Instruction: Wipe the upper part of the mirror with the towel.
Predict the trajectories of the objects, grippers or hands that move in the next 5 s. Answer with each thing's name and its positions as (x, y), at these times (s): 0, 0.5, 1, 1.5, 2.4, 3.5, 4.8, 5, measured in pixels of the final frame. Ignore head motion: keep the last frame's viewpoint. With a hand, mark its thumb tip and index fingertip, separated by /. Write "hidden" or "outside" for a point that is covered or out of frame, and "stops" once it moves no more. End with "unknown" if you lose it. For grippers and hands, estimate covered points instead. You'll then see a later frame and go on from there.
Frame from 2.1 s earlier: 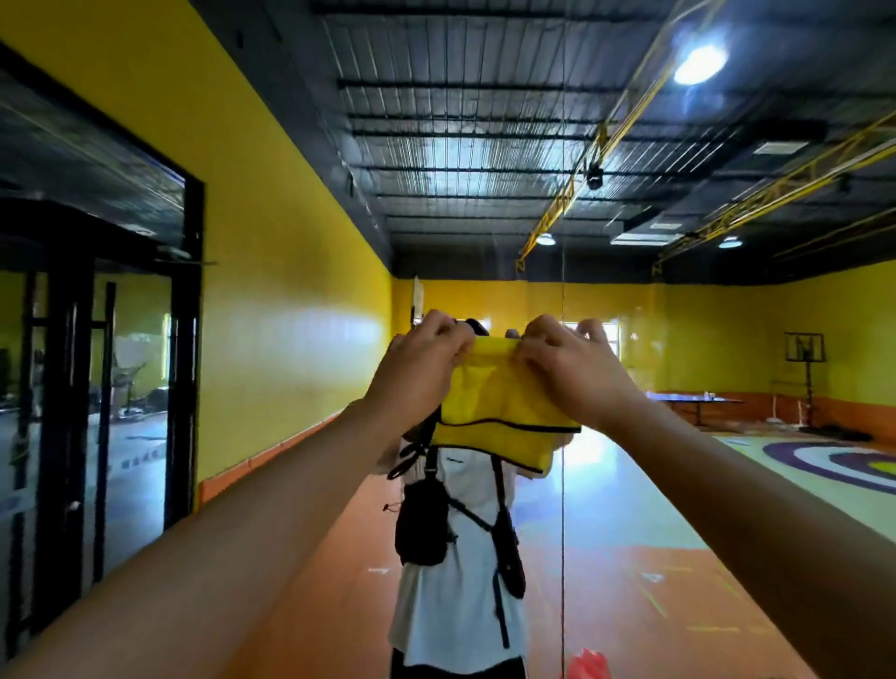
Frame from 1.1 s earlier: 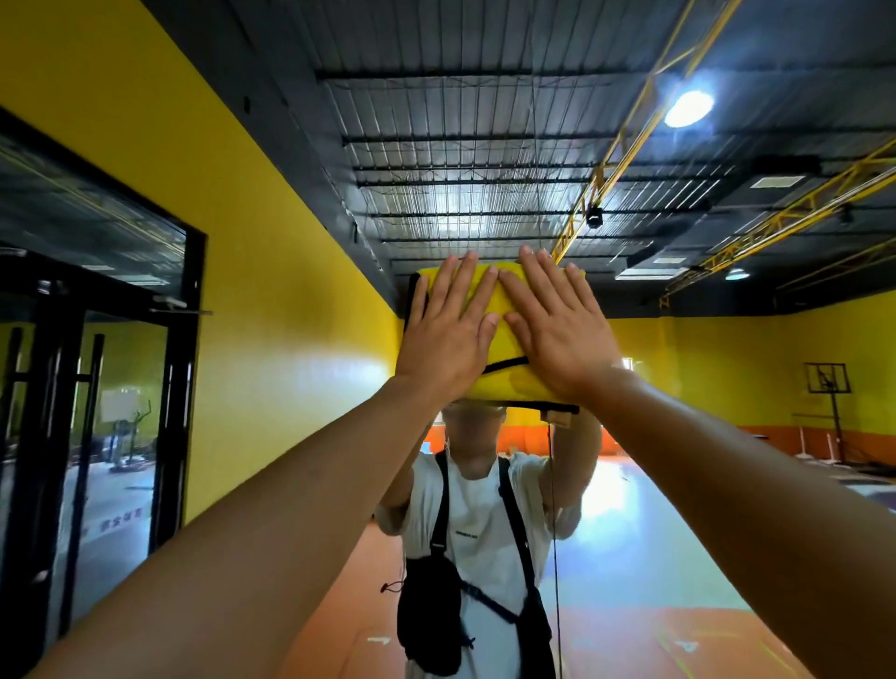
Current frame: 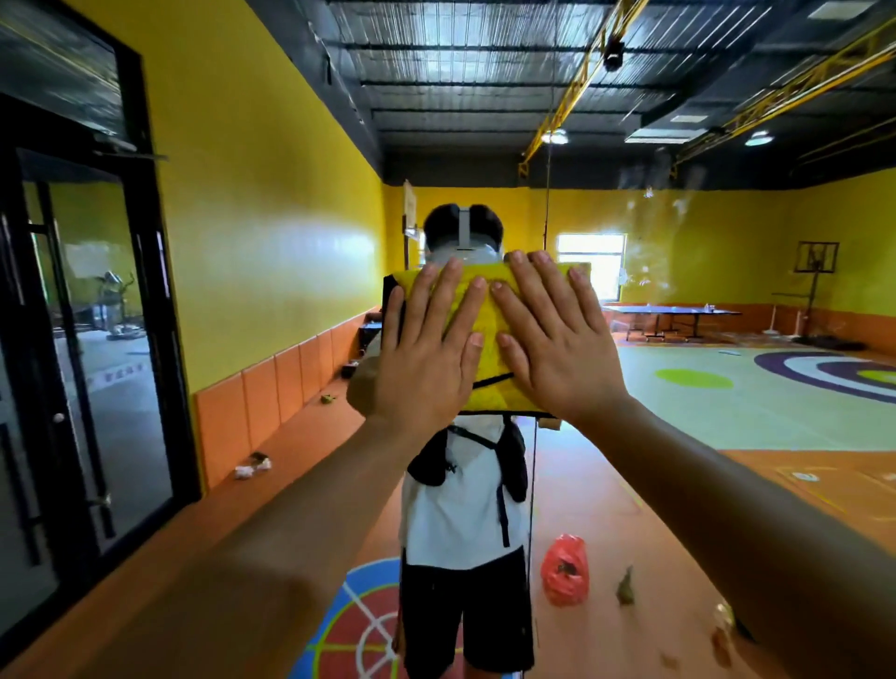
yellow towel with black trim: (487, 337) (481, 505) outside outside outside (711, 340) (665, 81) (664, 34)
left hand: (473, 337)/(468, 284) (472, 509)/(466, 460) outside/(473, 676) outside outside (689, 305)/(684, 285) (660, 38)/outside outside
right hand: (508, 331)/(509, 278) (496, 505)/(494, 457) outside/(488, 673) outside outside (768, 315)/(757, 294) (690, 30)/outside outside

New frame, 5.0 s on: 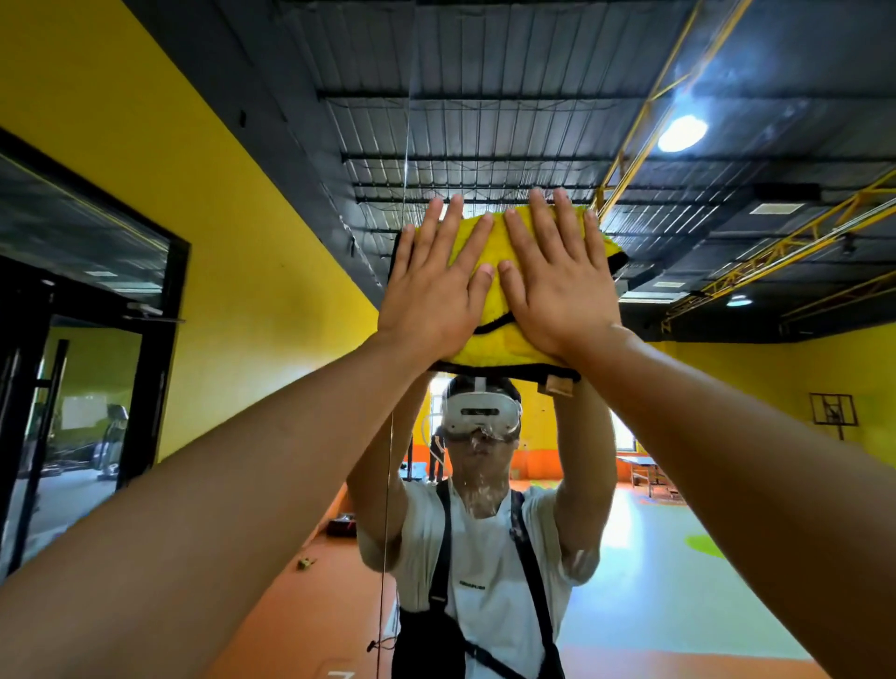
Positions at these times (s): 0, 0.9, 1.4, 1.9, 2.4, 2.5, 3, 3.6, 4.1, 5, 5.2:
yellow towel with black trim: (498, 294) (495, 398) (494, 511) (493, 623) outside outside outside outside outside outside outside
left hand: (484, 260)/(480, 210) (482, 381)/(476, 324) (483, 501)/(472, 435) (482, 615)/(470, 541) outside outside outside outside outside outside outside
right hand: (509, 257)/(521, 204) (510, 380)/(520, 324) (513, 494)/(514, 439) (511, 609)/(514, 549) outside outside outside outside outside outside outside

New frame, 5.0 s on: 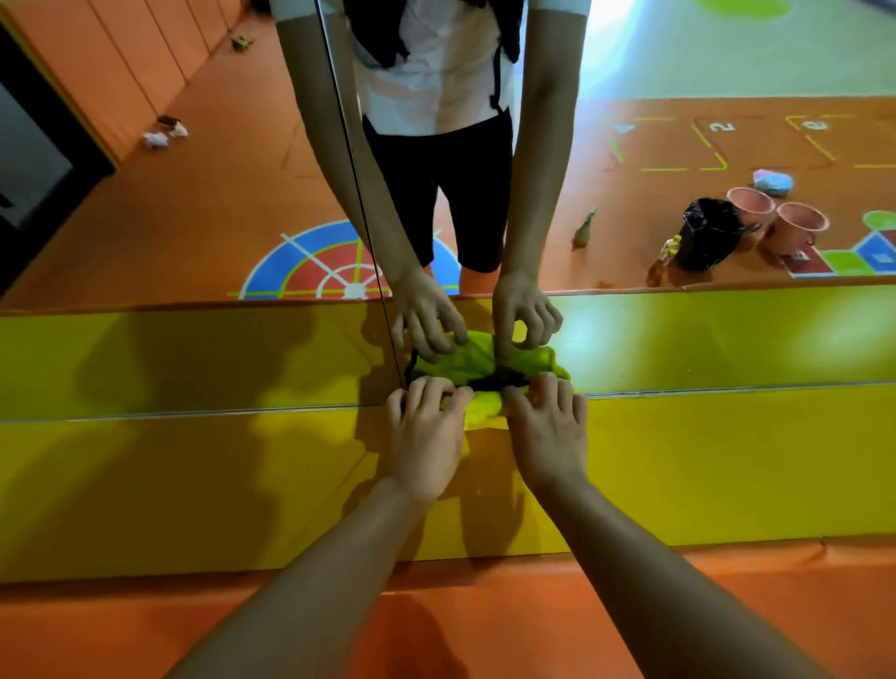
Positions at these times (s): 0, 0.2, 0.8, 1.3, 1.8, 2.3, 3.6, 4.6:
yellow towel with black trim: (483, 407) (502, 380) hidden hidden hidden hidden hidden hidden
left hand: (454, 413)/(463, 392) (464, 369)/(483, 340) unknown
right hand: (521, 413)/(520, 391) (553, 370)/(554, 349) unknown

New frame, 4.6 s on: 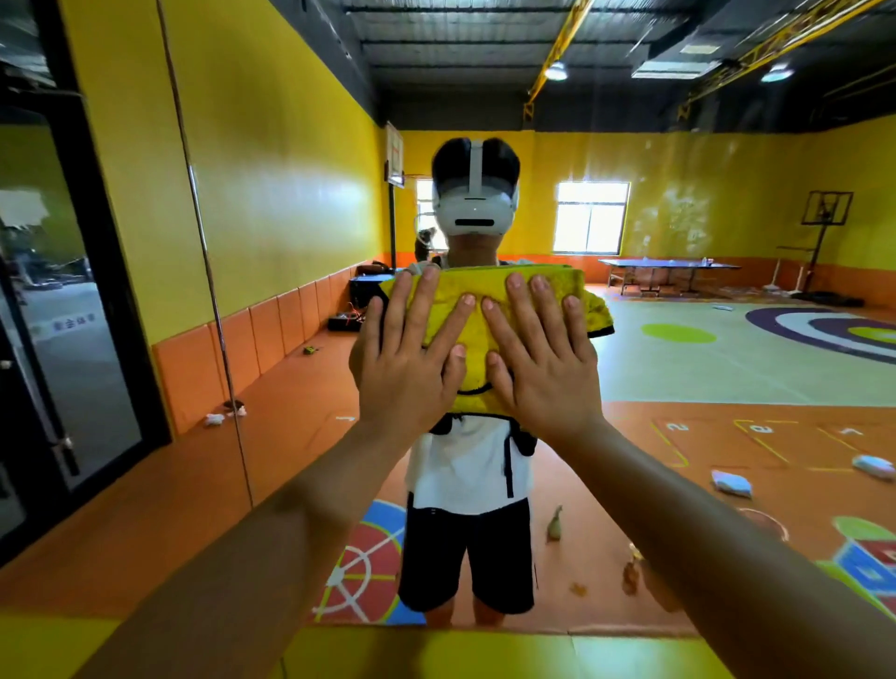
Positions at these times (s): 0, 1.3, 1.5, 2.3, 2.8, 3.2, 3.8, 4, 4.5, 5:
yellow towel with black trim: (476, 340) (469, 619) (468, 673) outside outside outside (666, 285) (699, 135) outside outside
left hand: (454, 344)/(463, 297) (458, 638)/(454, 600) outside/(455, 657) outside outside (519, 654)/(525, 628) (637, 241)/(639, 199) (632, 95)/(658, 55) outside outside
right hand: (498, 353)/(500, 302) (482, 650)/(476, 611) outside/(477, 665) outside outside (578, 671)/(576, 645) (727, 254)/(728, 207) (779, 64)/(774, 12) outside outside

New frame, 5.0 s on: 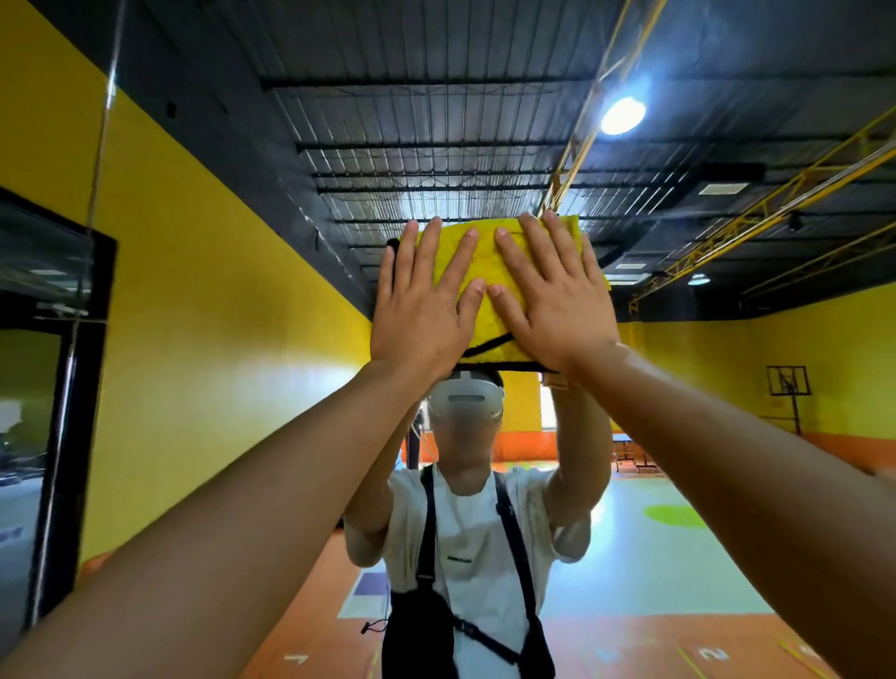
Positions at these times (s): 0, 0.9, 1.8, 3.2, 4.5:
yellow towel with black trim: (486, 294) (502, 433) (511, 643) outside outside
left hand: (475, 283)/(465, 235) (482, 435)/(471, 382) (496, 656)/(485, 594) outside outside
right hand: (499, 287)/(511, 231) (521, 429)/(522, 378) (526, 660)/(530, 594) outside outside

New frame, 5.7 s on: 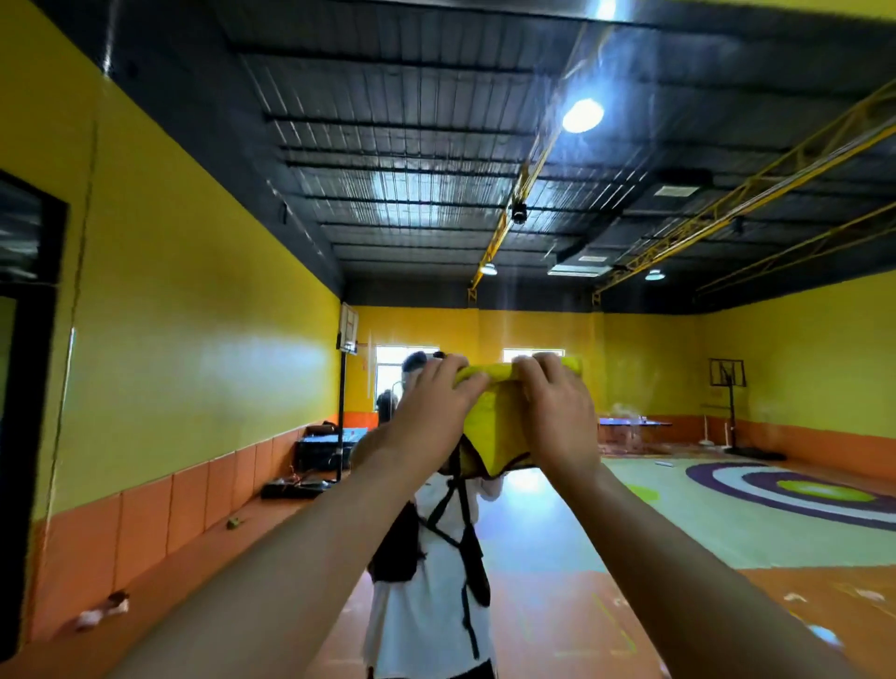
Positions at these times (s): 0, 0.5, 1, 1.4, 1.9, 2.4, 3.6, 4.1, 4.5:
yellow towel with black trim: (498, 416) (524, 290) (513, 284) (513, 284) (512, 324) (511, 393) (517, 592) outside outside
left hand: (461, 413)/(483, 381) (499, 265)/(503, 253) (505, 276)/(499, 243) (506, 280)/(502, 248) (503, 326)/(500, 291) (502, 397)/(499, 361) (512, 606)/(508, 562) outside outside
right hand: (524, 398)/(520, 370) (548, 256)/(538, 240) (525, 275)/(524, 242) (519, 277)/(521, 244) (520, 321)/(525, 288) (520, 390)/(525, 356) (520, 602)/(526, 559) outside outside

